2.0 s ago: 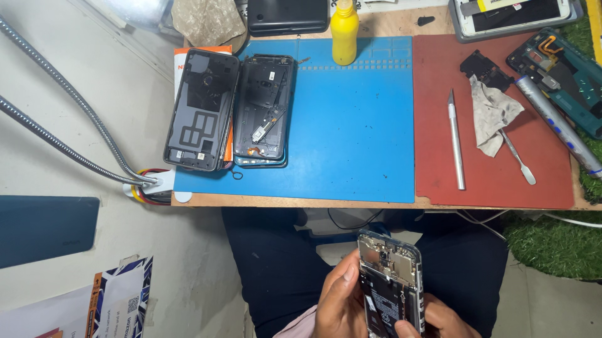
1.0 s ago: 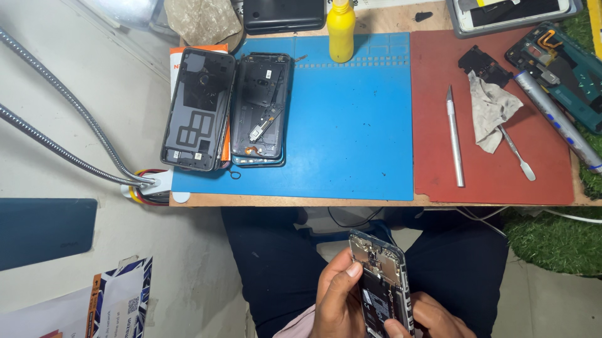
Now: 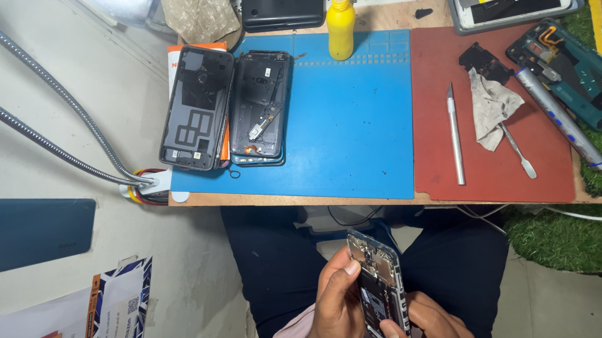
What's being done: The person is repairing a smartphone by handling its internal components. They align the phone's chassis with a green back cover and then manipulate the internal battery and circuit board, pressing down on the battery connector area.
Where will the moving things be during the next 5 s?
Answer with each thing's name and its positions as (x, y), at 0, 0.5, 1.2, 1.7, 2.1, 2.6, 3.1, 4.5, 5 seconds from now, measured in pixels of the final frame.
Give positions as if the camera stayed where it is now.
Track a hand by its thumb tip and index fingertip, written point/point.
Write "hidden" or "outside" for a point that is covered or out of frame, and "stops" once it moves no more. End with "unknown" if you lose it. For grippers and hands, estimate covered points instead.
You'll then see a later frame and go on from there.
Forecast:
right hand: (386, 314)/(401, 290) (385, 317)/(403, 292) (386, 318)/(402, 293) (387, 318)/(404, 293) (385, 318)/(400, 293) (387, 317)/(403, 290) (392, 314)/(406, 292) (408, 301)/(402, 289) (403, 305)/(401, 289)

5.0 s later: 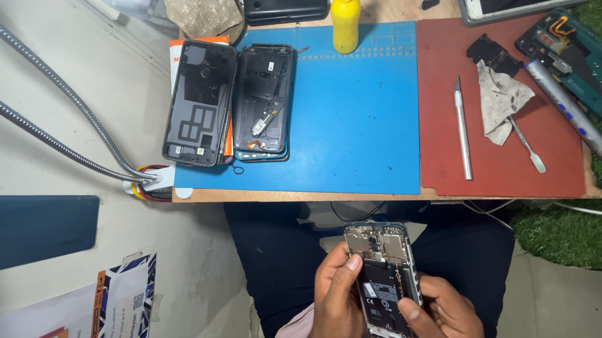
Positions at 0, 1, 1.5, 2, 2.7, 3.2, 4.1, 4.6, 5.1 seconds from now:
opened smartphone with exposed battery and circuit board: (382, 282) (379, 285) (380, 285) (395, 274) (416, 270) (433, 275) (410, 258) (421, 261) (421, 262)
left hand: (355, 257)/(378, 249) (352, 257)/(375, 249) (355, 258)/(376, 252) (365, 257)/(388, 245) (394, 250)/(436, 235) (392, 250)/(432, 227) (377, 238)/(417, 215) (400, 270)/(428, 229) (408, 284)/(423, 231)
right hand: (409, 299)/(407, 283) (398, 307)/(401, 286) (399, 306)/(402, 286) (424, 285)/(412, 273) (432, 284)/(434, 279) (455, 320)/(476, 303) (455, 304)/(481, 287) (424, 275)/(436, 263) (426, 279)/(434, 259)

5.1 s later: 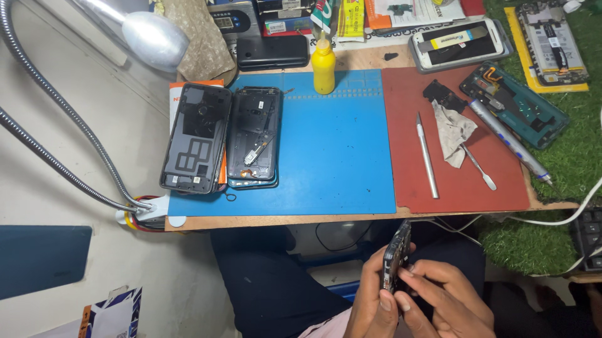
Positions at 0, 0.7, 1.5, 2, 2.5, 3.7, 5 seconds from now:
opened smartphone with exposed battery and circuit board: (395, 274) (394, 272) (392, 275) (395, 280) (394, 279) (393, 280) (413, 306)
left hand: (384, 293)/(395, 247) (388, 295)/(390, 244) (383, 293)/(394, 247) (375, 290)/(403, 261) (382, 298)/(400, 259) (384, 292)/(402, 264) (399, 319)/(419, 286)
right hand: (401, 291)/(406, 270) (405, 292)/(406, 273) (402, 294)/(403, 277) (393, 296)/(396, 283) (396, 300)/(400, 283) (391, 293)/(396, 282) (422, 309)/(443, 248)

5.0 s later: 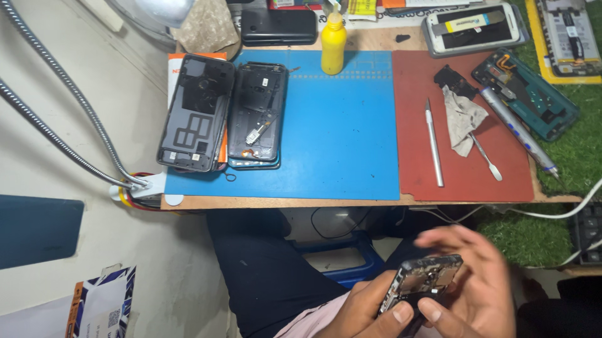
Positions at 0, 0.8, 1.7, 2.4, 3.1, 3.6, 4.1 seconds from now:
opened smartphone with exposed battery and circuit board: (417, 295) (427, 304) (419, 297) (391, 287) (393, 300) (395, 297) (404, 291)
left hand: (403, 307)/(423, 275) (423, 320)/(429, 295) (399, 301)/(423, 273) (367, 282)/(390, 262) (368, 291)/(392, 286) (367, 287)/(397, 276) (374, 281)/(404, 269)
right hand: (426, 297)/(450, 238) (433, 313)/(427, 281) (429, 301)/(428, 263) (398, 301)/(398, 280) (393, 306)/(396, 282) (394, 306)/(395, 282) (400, 303)/(398, 280)

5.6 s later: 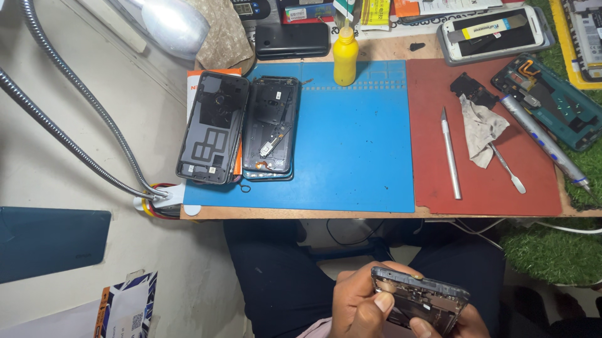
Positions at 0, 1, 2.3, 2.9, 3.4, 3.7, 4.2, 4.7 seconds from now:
opened smartphone with exposed battery and circuit board: (418, 304) (416, 305) (414, 302) (414, 303) (418, 295) (415, 290) (407, 291) (410, 287)
left hand: (383, 296)/(415, 284) (386, 293)/(413, 283) (383, 296)/(410, 282) (377, 293)/(410, 281) (383, 297)/(410, 271) (384, 282)/(412, 263) (383, 280)/(408, 264) (395, 279)/(411, 256)
right hand: (416, 320)/(410, 290) (416, 318)/(409, 291) (414, 316)/(411, 290) (413, 317)/(406, 289) (422, 311)/(420, 282) (424, 306)/(428, 285) (418, 308)/(421, 286) (421, 305)/(419, 281)

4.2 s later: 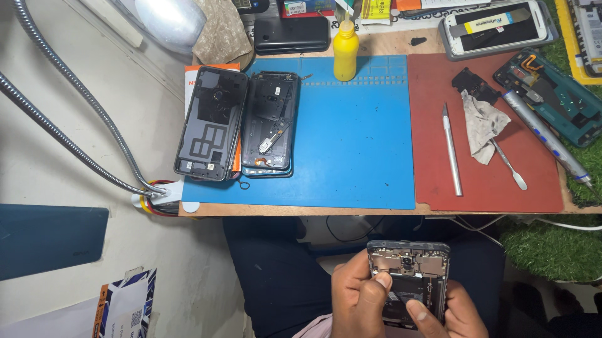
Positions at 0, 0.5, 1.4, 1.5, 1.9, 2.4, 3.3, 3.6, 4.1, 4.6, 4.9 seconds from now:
opened smartphone with exposed battery and circuit board: (407, 288) (410, 284) (415, 292) (415, 293) (412, 290) (416, 288) (420, 290) (412, 302) (400, 301) stops
left hand: (383, 277)/(408, 261) (395, 276)/(412, 254) (403, 283)/(411, 262) (405, 284)/(412, 263) (409, 278)/(411, 261) (409, 291)/(412, 261) (412, 295)/(412, 269) (391, 294)/(411, 270) (380, 283)/(407, 271) stops
right hand: (418, 305)/(421, 283) (420, 302)/(419, 278) (437, 282)/(434, 246) (436, 282)/(434, 247) (436, 283)/(430, 245) (437, 283)/(431, 249) (437, 288)/(433, 256) (432, 314)/(428, 277) (420, 313)/(427, 303) (415, 312)/(419, 303) (411, 309)/(423, 300)

